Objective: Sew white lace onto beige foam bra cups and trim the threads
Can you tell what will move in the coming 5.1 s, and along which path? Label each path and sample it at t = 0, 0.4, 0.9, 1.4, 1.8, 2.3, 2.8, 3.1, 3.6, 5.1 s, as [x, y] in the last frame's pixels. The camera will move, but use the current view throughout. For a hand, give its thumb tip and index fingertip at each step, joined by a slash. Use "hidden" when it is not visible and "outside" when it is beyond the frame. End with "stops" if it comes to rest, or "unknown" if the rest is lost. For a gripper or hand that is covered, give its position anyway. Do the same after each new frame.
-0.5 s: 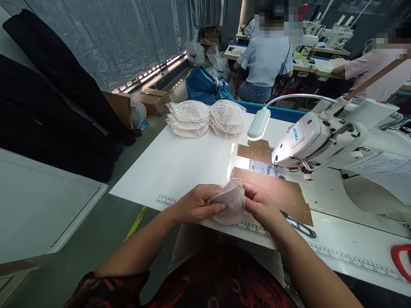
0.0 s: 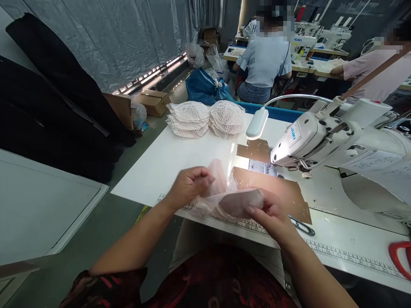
beige foam bra cup with loose lace: [213, 183] [186, 168] stops
foam bra cup covered in white lace: [239, 204] [245, 206] [252, 210] [263, 226] [262, 213] [256, 191] [254, 199] [248, 206] [248, 206] [267, 206]
left hand: [215, 178]/[213, 182] [188, 154]/[184, 142] [224, 193]/[225, 196] [252, 223]/[258, 205] [261, 209]/[255, 212] [250, 195]/[259, 196] [238, 212]/[242, 189] [251, 214]/[250, 209] [251, 205]/[249, 203] [277, 203]/[268, 207]

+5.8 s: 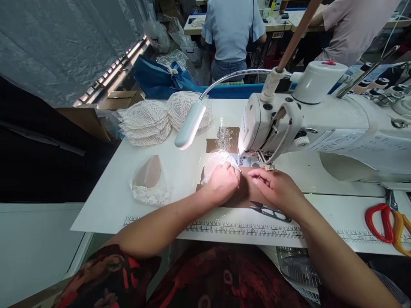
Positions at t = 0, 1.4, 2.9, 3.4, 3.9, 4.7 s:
beige foam bra cup with loose lace: [150, 179] [150, 179] [175, 176] [158, 175] stops
foam bra cup covered in white lace: [218, 169] [223, 159] [212, 214] [247, 207] [215, 214] [214, 206]
left hand: [235, 175]/[233, 182] [236, 166]/[241, 161] [200, 189]/[204, 182] [193, 215]/[196, 180] [193, 245]/[221, 215] [204, 202]/[202, 210]
right hand: [254, 179]/[247, 178] [253, 180]/[238, 168] [212, 222]/[210, 192] [232, 233]/[233, 234] [227, 217]/[226, 217] [240, 211]/[228, 197]

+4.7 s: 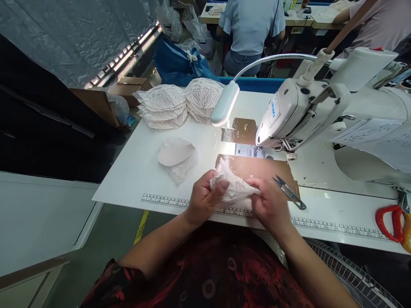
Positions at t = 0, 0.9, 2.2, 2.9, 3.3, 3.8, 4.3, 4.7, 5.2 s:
foam bra cup covered in white lace: [232, 187] [237, 209] [236, 199] [241, 201] [243, 201] [227, 143] [240, 159] [238, 154] [236, 150]
left hand: [228, 180]/[223, 189] [233, 205]/[231, 210] [236, 209]/[239, 198] [244, 193]/[244, 193] [255, 189]/[245, 194] [232, 146]/[227, 155] [258, 167]/[254, 171] [254, 162]/[256, 157] [249, 157]/[254, 152]
right hand: [255, 196]/[244, 182] [250, 205]/[246, 208] [244, 190]/[244, 197] [246, 189]/[247, 192] [254, 188]/[250, 187] [282, 176]/[275, 171] [265, 173]/[256, 173] [265, 169]/[254, 160] [266, 170]/[253, 159]

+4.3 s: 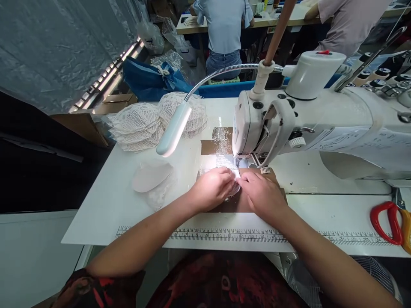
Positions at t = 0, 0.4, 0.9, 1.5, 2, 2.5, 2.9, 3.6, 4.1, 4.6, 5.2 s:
foam bra cup covered in white lace: [220, 175] [218, 169] [217, 165] [218, 193] [222, 196] [221, 189] [220, 182] [216, 183] stops
left hand: [237, 184]/[235, 187] [234, 177]/[237, 170] [230, 172]/[235, 165] [217, 202]/[233, 204] [230, 188]/[237, 175] [230, 181]/[236, 167] [225, 182]/[233, 176] [222, 180]/[222, 184] [229, 193]/[237, 190] [229, 192]/[238, 189] [226, 191]/[237, 182]
right hand: [248, 187]/[240, 187] [248, 182]/[236, 173] [249, 183]/[235, 172] [251, 182]/[239, 179] [248, 185]/[237, 178] [249, 181]/[238, 173] [255, 183]/[243, 176] [247, 193]/[238, 191] [249, 194]/[242, 195] [251, 192]/[242, 192] [248, 191]/[240, 190]

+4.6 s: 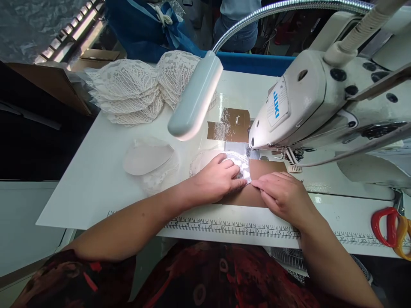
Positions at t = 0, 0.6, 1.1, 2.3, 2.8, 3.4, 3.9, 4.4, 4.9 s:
foam bra cup covered in white lace: [222, 171] [221, 171] [223, 165] [220, 146] [222, 171] [223, 176] [225, 175] [224, 175] [226, 168]
left hand: [237, 184]/[247, 181] [235, 182]/[247, 173] [231, 175]/[245, 166] [232, 155]/[245, 153] [238, 165]/[243, 160] [245, 169]/[245, 164] [243, 181]/[235, 175] [244, 179]/[237, 174] [243, 179]/[241, 176]
right hand: [263, 187]/[252, 185] [259, 185]/[249, 182] [259, 181]/[248, 177] [257, 173]/[245, 162] [257, 173]/[245, 166] [259, 176]/[246, 170] [261, 174]/[251, 165] [261, 177]/[246, 169] [258, 177]/[246, 172]

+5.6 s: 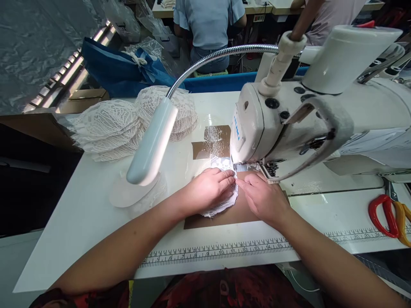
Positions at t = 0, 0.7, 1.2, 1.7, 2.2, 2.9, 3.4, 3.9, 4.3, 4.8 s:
foam bra cup covered in white lace: [216, 187] [216, 176] [213, 170] stops
left hand: [232, 191]/[235, 182] [232, 183]/[235, 175] [227, 178]/[229, 168] [229, 191]/[234, 183] [226, 190]/[230, 185] [230, 192]/[235, 184] [230, 190]/[235, 181] [231, 192]/[233, 188] [231, 193]/[235, 186] [230, 189]/[236, 180]
right hand: [249, 187]/[236, 181] [249, 187]/[236, 177] [248, 182]/[232, 173] [248, 183]/[235, 176] [250, 186]/[233, 179] [251, 189]/[237, 183] [253, 183]/[237, 175] [249, 190]/[234, 184] stops

